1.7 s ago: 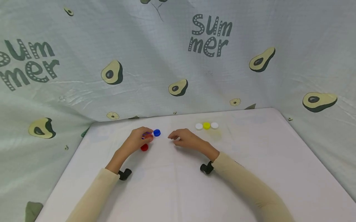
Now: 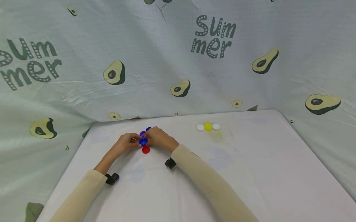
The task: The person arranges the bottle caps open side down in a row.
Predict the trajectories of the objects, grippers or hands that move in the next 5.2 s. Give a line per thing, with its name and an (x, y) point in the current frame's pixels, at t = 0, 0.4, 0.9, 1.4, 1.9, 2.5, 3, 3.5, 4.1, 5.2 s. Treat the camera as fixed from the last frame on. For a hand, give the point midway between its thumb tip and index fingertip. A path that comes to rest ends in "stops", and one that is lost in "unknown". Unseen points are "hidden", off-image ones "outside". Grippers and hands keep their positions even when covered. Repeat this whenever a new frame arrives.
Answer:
large blue bottle cap: (144, 142) (144, 141) (147, 137) (154, 136) (163, 133) (175, 136) (181, 136) (187, 130) (194, 127) (206, 129)
left hand: (139, 142) (140, 140) (143, 137) (149, 136) (159, 134) (170, 136) (177, 136) (182, 130) (192, 127) (204, 130)
right hand: (144, 142) (144, 142) (147, 138) (153, 136) (163, 135) (174, 136) (180, 136) (187, 131) (195, 126) (207, 132)

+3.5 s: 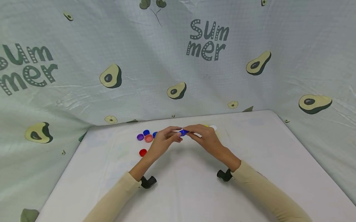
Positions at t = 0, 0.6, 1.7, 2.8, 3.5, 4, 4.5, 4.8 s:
large blue bottle cap: (184, 132) (191, 128) (203, 130) (219, 125) (220, 119) stops
left hand: (179, 131) (188, 129) (200, 132) (217, 125) (217, 119) (216, 120) (218, 121) (218, 122)
right hand: (184, 133) (191, 127) (203, 133) (220, 127) (219, 121) stops

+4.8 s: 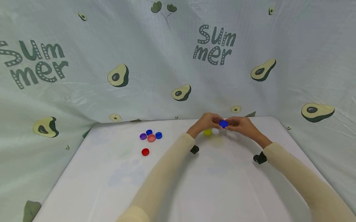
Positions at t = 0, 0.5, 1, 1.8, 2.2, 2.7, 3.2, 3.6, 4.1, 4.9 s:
left hand: (221, 125) (223, 125) (222, 126) (220, 131) (219, 130) (192, 127) (157, 136) (145, 141) (140, 148) (143, 151)
right hand: (223, 125) (225, 126) (224, 127) (223, 131) (223, 132) (224, 131) (208, 134) (183, 144) (163, 151) (146, 152)

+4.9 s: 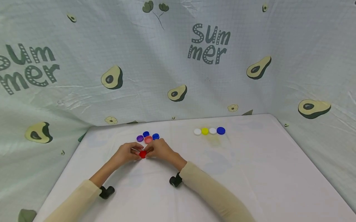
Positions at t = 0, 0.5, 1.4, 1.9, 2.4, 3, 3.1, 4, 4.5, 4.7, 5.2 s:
red bottle cap: (143, 154) (144, 154) (156, 146) (162, 146) (172, 144) (182, 145) (184, 145) (190, 140) (194, 140) stops
left hand: (139, 154) (141, 155) (151, 147) (159, 147) (170, 145) (179, 146) (180, 146) (186, 140) (190, 140) stops
right hand: (143, 154) (143, 155) (155, 147) (161, 147) (172, 145) (181, 145) (183, 144) (190, 139) (192, 141) stops

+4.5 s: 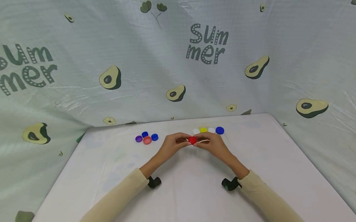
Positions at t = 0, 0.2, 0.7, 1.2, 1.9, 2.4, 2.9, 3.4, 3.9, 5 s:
left hand: (189, 140) (191, 140) (191, 140) (192, 141) (193, 140) (193, 140) (194, 139) (177, 143) (142, 141) (142, 142)
right hand: (191, 141) (193, 141) (193, 141) (195, 142) (196, 141) (196, 140) (197, 140) (194, 141) (164, 148) (150, 141)

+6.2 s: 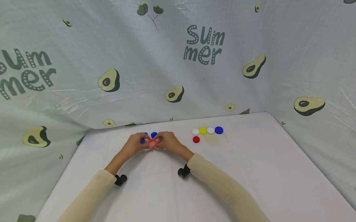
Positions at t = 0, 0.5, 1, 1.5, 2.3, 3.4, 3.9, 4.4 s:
pink bottle cap: (152, 143) (157, 144) (161, 144) (164, 143) (169, 139) (177, 139) (182, 141) (187, 141)
left hand: (148, 144) (154, 144) (158, 144) (162, 143) (166, 140) (174, 139) (179, 142) (184, 143)
right hand: (152, 143) (158, 144) (161, 145) (165, 144) (169, 140) (177, 140) (182, 142) (187, 143)

